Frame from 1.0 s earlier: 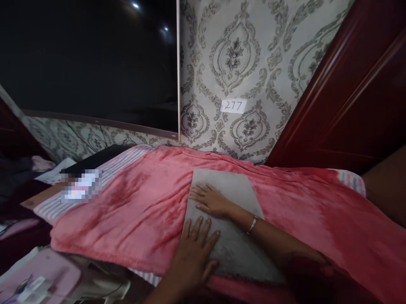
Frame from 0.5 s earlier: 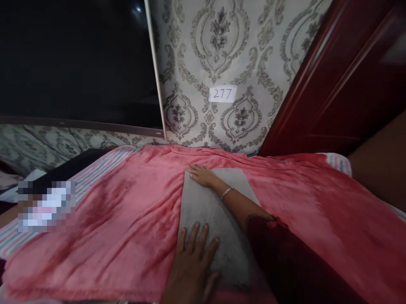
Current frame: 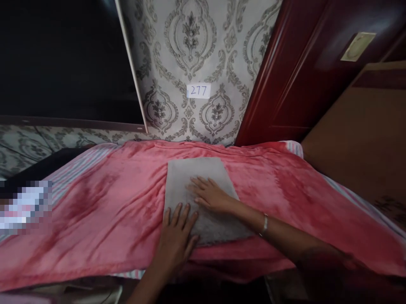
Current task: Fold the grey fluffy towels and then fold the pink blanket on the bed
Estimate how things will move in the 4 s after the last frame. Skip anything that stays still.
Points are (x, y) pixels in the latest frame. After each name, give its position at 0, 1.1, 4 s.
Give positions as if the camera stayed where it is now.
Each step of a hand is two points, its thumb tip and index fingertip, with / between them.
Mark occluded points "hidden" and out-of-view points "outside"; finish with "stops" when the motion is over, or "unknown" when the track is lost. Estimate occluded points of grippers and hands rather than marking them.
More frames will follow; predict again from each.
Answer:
left hand: (196, 234)/(201, 213) (162, 212)/(164, 204) (177, 201)/(179, 198)
right hand: (193, 198)/(186, 185) (244, 209)/(238, 208) (234, 194)/(230, 191)

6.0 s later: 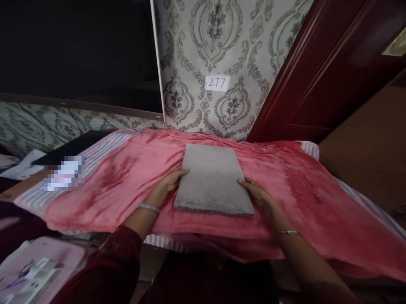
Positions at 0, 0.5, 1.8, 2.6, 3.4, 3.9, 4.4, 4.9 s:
left hand: (191, 171)/(193, 170) (191, 181)/(191, 176) (191, 196)/(194, 194) (191, 193)/(193, 194) (187, 196)/(192, 195) (198, 206)/(203, 203) (197, 197)/(199, 198) (195, 199)/(198, 201)
right hand: (237, 181)/(235, 179) (239, 189)/(238, 187) (239, 201)/(230, 196) (239, 198)/(232, 195) stops

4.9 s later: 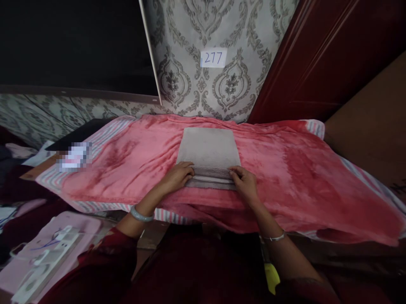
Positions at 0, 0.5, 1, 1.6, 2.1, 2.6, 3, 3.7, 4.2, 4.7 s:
left hand: (190, 176)/(193, 178) (190, 172)/(191, 178) (185, 181)/(186, 184) (181, 174)/(184, 166) (173, 174)/(183, 166) (172, 171)/(181, 162) (184, 173)/(187, 163) (179, 173)/(174, 182) (175, 177)/(174, 189) (175, 183)/(171, 188)
right hand: (231, 172)/(227, 170) (231, 172)/(227, 171) (229, 180)/(226, 183) (232, 181)/(229, 169) (249, 185)/(233, 170) (247, 183)/(233, 170) (224, 177)/(218, 166) (215, 183)/(212, 169) stops

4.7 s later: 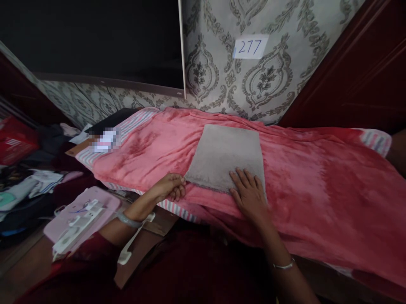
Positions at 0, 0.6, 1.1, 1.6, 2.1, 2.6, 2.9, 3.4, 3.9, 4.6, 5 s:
left hand: (189, 179)/(185, 184) (189, 180)/(183, 183) (181, 187)/(178, 191) (182, 183)/(184, 187) (184, 185)/(182, 184) (186, 185)/(183, 181) (181, 183)/(184, 186) (181, 186)/(185, 188) (180, 182)/(186, 179) (196, 171)/(196, 173) (196, 171)/(195, 174)
right hand: (232, 187)/(230, 172) (232, 187)/(230, 173) (232, 188)/(230, 171) (232, 187)/(230, 172) (232, 187)/(230, 172) (232, 187)/(230, 173) (232, 187)/(230, 173) (196, 186)/(189, 183) (190, 183)/(184, 184) (199, 168)/(200, 170) (196, 166)/(199, 170)

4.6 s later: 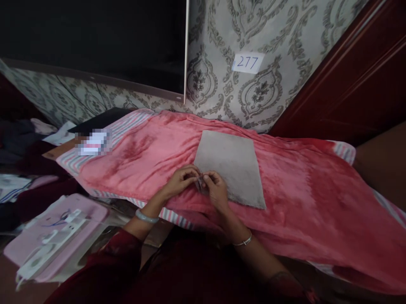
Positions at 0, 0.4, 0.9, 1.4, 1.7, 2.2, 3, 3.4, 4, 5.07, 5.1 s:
left hand: (199, 178)/(199, 180) (198, 177)/(197, 181) (195, 176)/(194, 179) (193, 184)/(192, 184) (192, 184)/(195, 182) (194, 182)/(195, 182) (203, 178)/(206, 175) (218, 185)/(222, 185) (221, 188)/(225, 188) (241, 195)/(243, 198) (240, 195)/(243, 198)
right hand: (203, 175)/(203, 177) (200, 173)/(201, 177) (187, 191)/(189, 195) (256, 210)/(255, 215) (317, 252)/(316, 257) (321, 264)/(313, 244) (247, 199)/(241, 196) (240, 200)/(237, 194) (251, 202)/(246, 200) stops

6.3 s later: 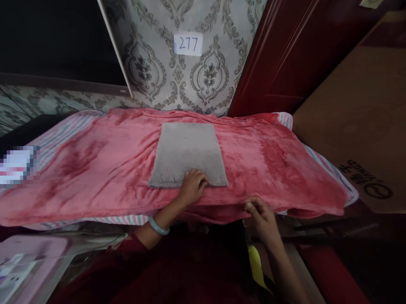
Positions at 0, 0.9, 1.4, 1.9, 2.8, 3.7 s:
left hand: (205, 182)/(207, 184) (201, 185)/(208, 182) (187, 182)/(192, 182) (186, 182)/(190, 179) (187, 183)/(190, 181) (187, 185)/(189, 186)
right hand: (246, 202)/(246, 206) (254, 207)/(251, 199) (223, 184)/(217, 185) (196, 186)/(192, 182) (196, 184)/(194, 182) (204, 185)/(199, 186)

